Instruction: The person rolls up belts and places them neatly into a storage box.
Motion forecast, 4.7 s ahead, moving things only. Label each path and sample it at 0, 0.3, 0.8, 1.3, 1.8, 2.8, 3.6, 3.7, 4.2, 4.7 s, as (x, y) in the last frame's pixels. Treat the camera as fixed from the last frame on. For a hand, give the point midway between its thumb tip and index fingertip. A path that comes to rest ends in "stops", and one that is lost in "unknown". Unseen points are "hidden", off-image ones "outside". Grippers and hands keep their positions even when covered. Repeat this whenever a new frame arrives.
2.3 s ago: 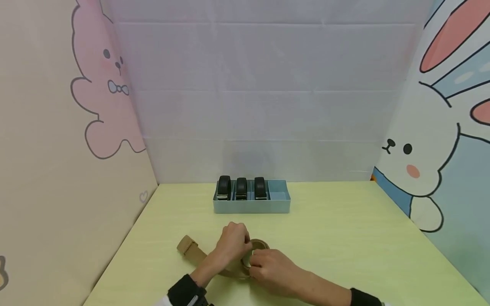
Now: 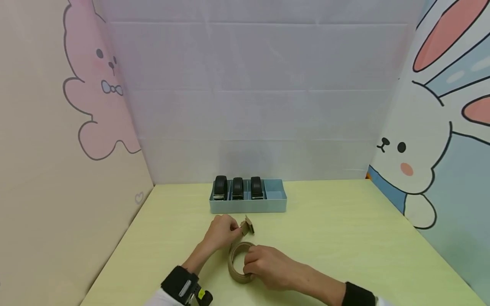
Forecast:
tan canvas belt: (239, 258) (240, 259) (237, 259) (241, 260) (245, 267) (251, 264) (258, 247) stops
left hand: (239, 234) (247, 237) (230, 245) (246, 244) (248, 250) (244, 250) (251, 226) (250, 223) (256, 231) (255, 241)
right hand: (248, 276) (250, 277) (250, 276) (249, 273) (251, 259) (259, 249) (261, 231) (261, 229) (262, 228) (260, 233)

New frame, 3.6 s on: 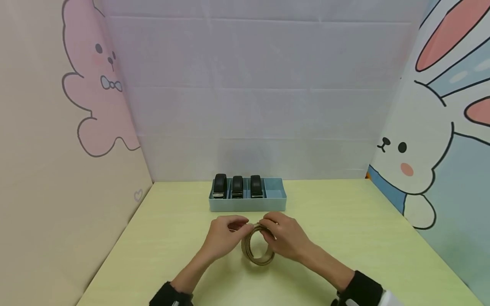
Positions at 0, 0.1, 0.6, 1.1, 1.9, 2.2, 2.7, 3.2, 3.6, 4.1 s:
tan canvas belt: (258, 246) (260, 244) (259, 243) (257, 244) (259, 257) (265, 260) (270, 234) (278, 200) (280, 184) (276, 175)
left hand: (251, 225) (250, 222) (256, 230) (254, 240) (253, 255) (256, 257) (262, 220) (274, 197) (278, 186) (275, 183)
right hand: (260, 230) (261, 228) (262, 227) (260, 232) (265, 246) (266, 253) (272, 231) (282, 201) (285, 188) (281, 183)

